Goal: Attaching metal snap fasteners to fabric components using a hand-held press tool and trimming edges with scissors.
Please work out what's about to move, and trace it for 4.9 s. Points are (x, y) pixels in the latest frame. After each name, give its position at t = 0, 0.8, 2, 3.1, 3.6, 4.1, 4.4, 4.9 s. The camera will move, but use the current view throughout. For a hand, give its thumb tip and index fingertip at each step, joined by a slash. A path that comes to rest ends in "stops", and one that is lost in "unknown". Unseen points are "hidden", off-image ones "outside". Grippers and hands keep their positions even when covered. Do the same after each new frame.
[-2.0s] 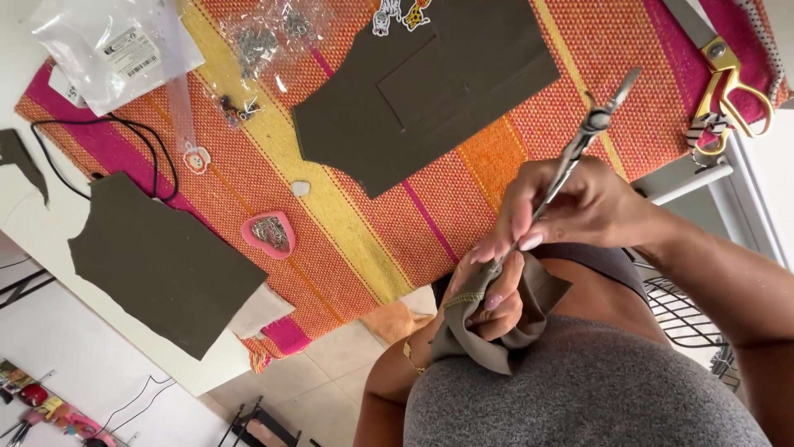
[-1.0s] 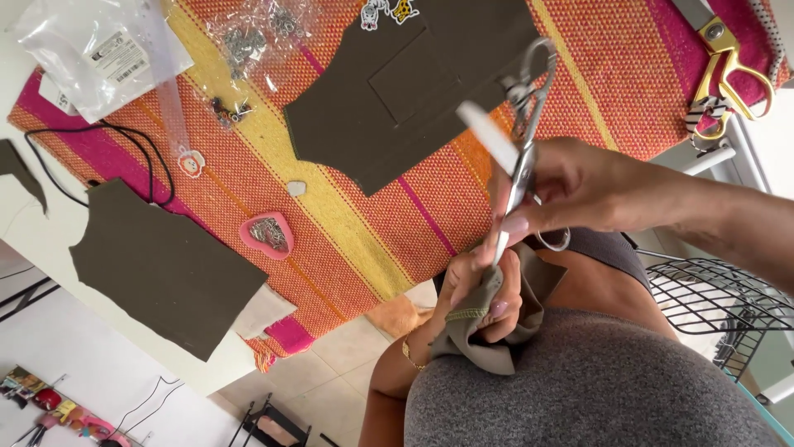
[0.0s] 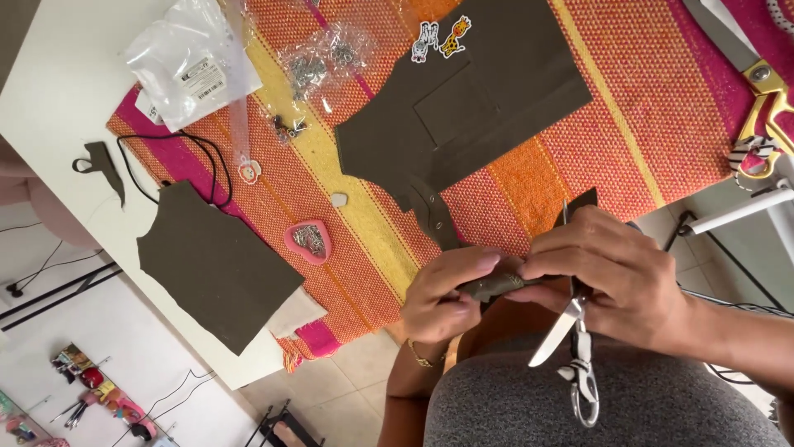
small silver scissors: (577, 308) (560, 318) (642, 285) (625, 328) (632, 250) (597, 225) (621, 258) (570, 208)
olive fabric strip with yellow stitching: (499, 284) (488, 294) (501, 298) (510, 300) (519, 311) (520, 315) (522, 315) (533, 327)
left hand: (484, 298)/(474, 289) (482, 299)/(473, 303) (505, 289)/(506, 300) (514, 298)/(512, 297) (518, 300)/(514, 312) (517, 307)/(518, 316) (521, 304)/(520, 320) (524, 316)/(521, 326)
right hand: (518, 295)/(523, 268) (507, 308)/(514, 304) (569, 288)/(566, 278) (554, 324)/(546, 313) (578, 284)/(566, 279) (548, 280)/(548, 277) (556, 302)/(559, 296) (544, 268)/(544, 267)

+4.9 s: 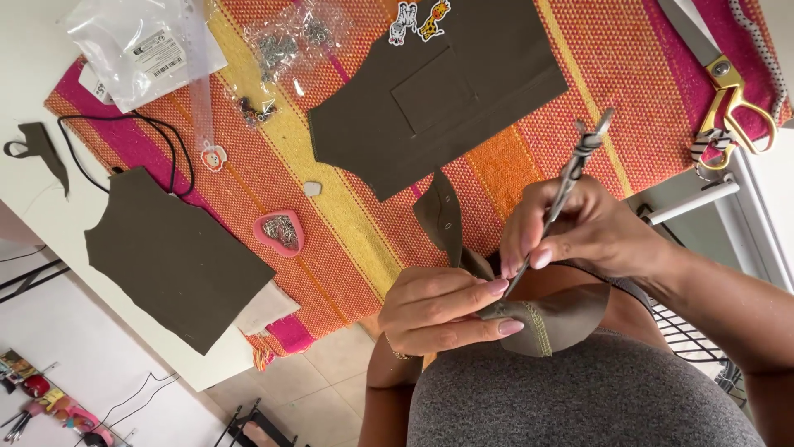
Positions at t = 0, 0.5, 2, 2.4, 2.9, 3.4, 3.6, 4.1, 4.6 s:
small silver scissors: (561, 199) (541, 202) (629, 263) (627, 270) (654, 271) (630, 291) (627, 291) (584, 215) (590, 224)
olive fabric strip with yellow stitching: (524, 318) (527, 324) (528, 322) (531, 319) (524, 302) (521, 297) (521, 293) (535, 311) (538, 312)
left hand: (514, 307)/(513, 316) (513, 310)/(513, 322) (516, 313)/(512, 316) (522, 310)/(516, 313) (506, 287)/(515, 297) (511, 288)/(518, 290) (517, 285)/(516, 284) (519, 297)/(522, 306) (524, 300)/(528, 308)
right hand: (535, 258)/(535, 258) (519, 271)/(522, 260) (552, 297)/(548, 293) (545, 298)/(549, 299) (564, 285)/(565, 273) (544, 291)/(548, 287) (544, 287)/(548, 288) (548, 266)/(540, 265) (543, 285)/(540, 277)

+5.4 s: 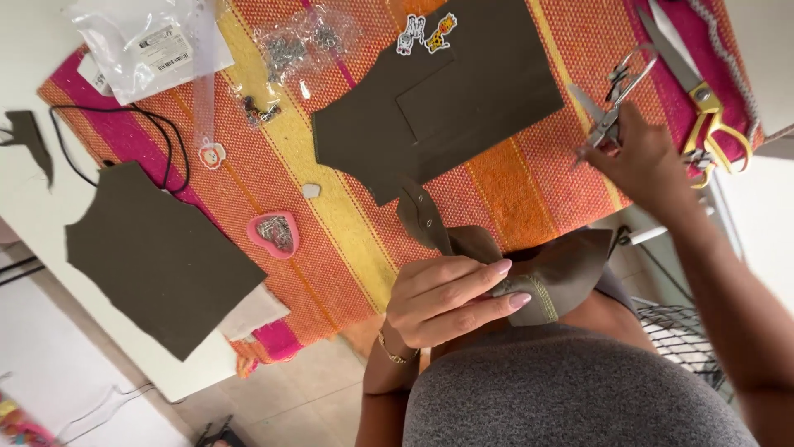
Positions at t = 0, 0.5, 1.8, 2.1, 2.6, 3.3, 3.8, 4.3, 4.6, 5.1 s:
small silver scissors: (605, 124) hidden (578, 89) stops
olive fabric strip with yellow stitching: (521, 283) (480, 306) (275, 98) (301, 55) (345, 40) (353, 51) (354, 54) (349, 53) (335, 47) (320, 45)
small metal snap ring: hidden hidden outside outside outside (344, 31) (346, 35) hidden hidden hidden
left hand: (512, 283)/(522, 296) (478, 320)/(473, 322) (331, 110)/(346, 101) (320, 58)/(342, 55) (341, 32)/(352, 28) (368, 50)/(351, 55) (368, 49)/(348, 54) (339, 36)/(335, 32) (329, 31)/(320, 31) (315, 29)/(305, 29)
right hand: (578, 155)/(599, 143) (519, 107)/(525, 95) outside outside outside (340, 10)/(347, 37) (344, 29)/(342, 36) (343, 42)/(331, 37) (336, 39)/(313, 31) (315, 32)/(301, 25)

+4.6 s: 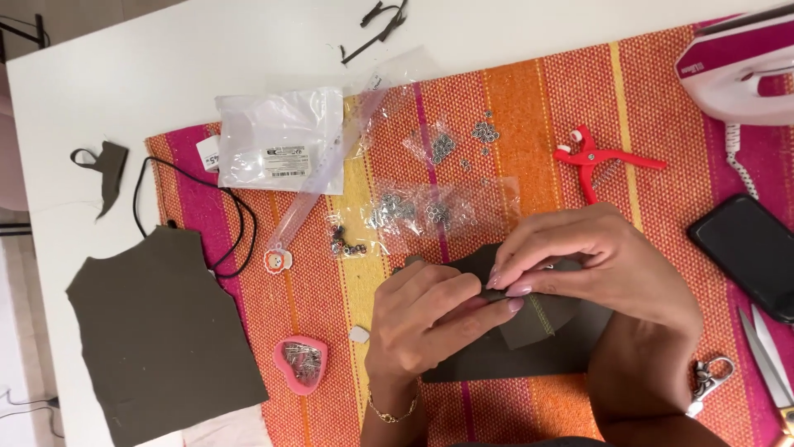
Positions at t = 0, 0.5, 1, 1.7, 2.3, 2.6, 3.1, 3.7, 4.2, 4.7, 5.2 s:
olive fabric strip with yellow stitching: (511, 313) (501, 310) (486, 294) (486, 293) (479, 292) (483, 294) (492, 296) (489, 263) (488, 267) (513, 270) (528, 280)
red snap press pliers: (589, 158) (589, 158) (589, 158) (589, 158) (589, 158) (589, 158) (589, 158) hidden hidden (592, 161) (623, 120)
small metal snap ring: hidden hidden hidden hidden hidden hidden hidden hidden hidden (488, 280) (506, 293)
left hand: (509, 292)/(508, 300) (498, 289)/(494, 295) (470, 274)/(493, 284) (465, 281)/(485, 282) (457, 265)/(444, 269) (461, 270)/(448, 268) (462, 277)/(455, 277) (473, 268)/(461, 267) (471, 268)/(457, 269) (480, 279)/(476, 278) (497, 287)/(494, 290)
right hand: (509, 297)/(493, 286) (497, 291)/(486, 281) (505, 288)/(487, 275) (497, 323)/(479, 275) (490, 273)/(465, 266) (493, 276)/(470, 272) (510, 348)/(476, 275) (480, 269)/(482, 255) (478, 273)/(478, 259) (606, 172)/(622, 146) (623, 144)/(624, 150)

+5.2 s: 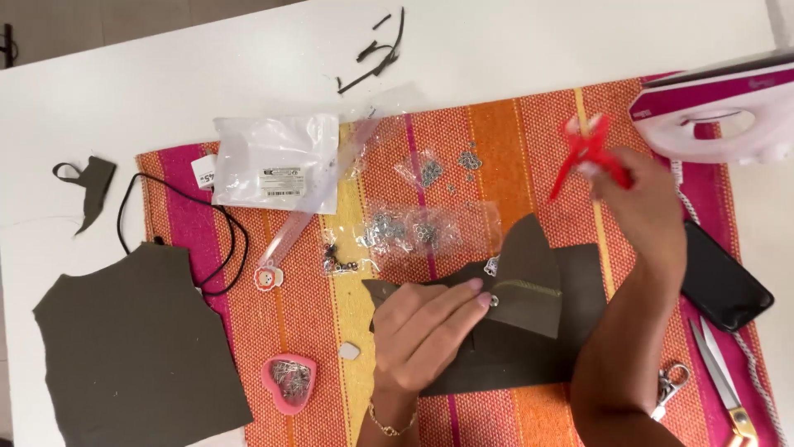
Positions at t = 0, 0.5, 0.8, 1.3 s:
olive fabric strip with yellow stitching: (512, 288) (533, 321) (603, 435) outside
red snap press pliers: (586, 151) (714, 279) outside outside
small metal snap ring: (494, 300) (497, 317) (582, 429) outside
left hand: (486, 296)/(484, 298) (485, 324)/(490, 324) (554, 437)/(571, 431) outside
right hand: (586, 172)/(587, 177) (670, 325)/(651, 249) outside outside

